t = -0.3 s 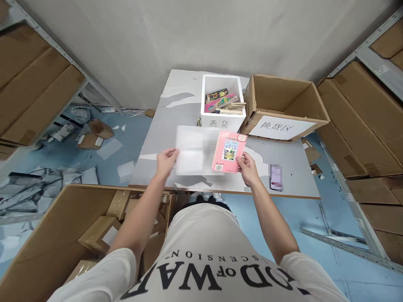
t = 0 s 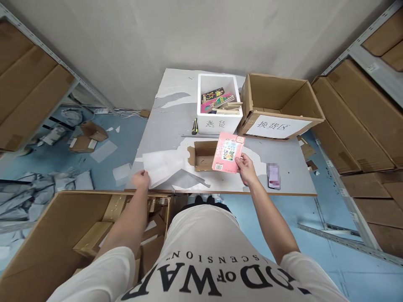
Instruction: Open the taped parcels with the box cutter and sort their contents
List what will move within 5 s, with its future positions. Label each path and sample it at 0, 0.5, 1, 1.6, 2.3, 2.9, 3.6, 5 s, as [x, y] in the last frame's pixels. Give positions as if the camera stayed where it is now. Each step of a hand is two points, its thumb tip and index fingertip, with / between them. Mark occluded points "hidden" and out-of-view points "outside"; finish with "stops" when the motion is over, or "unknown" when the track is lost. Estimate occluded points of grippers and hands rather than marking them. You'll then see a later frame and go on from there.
small picture book with pink back cover: [228, 153] [224, 152] [223, 161] [220, 151] [223, 158] [223, 158] [221, 155] [220, 153]
left hand: [148, 172]/[148, 171] [209, 170]/[207, 166] [208, 171]/[207, 169] [215, 171]/[217, 172] [212, 174]/[211, 174] [212, 173]/[211, 174] [211, 169]/[209, 165] [207, 168]/[200, 163]
right hand: [236, 158]/[235, 156] [231, 157]/[231, 156] [238, 151]/[234, 146] [230, 134]/[226, 133] [230, 143]/[228, 139] [231, 143]/[228, 140] [231, 140]/[229, 138] [230, 138]/[225, 139]

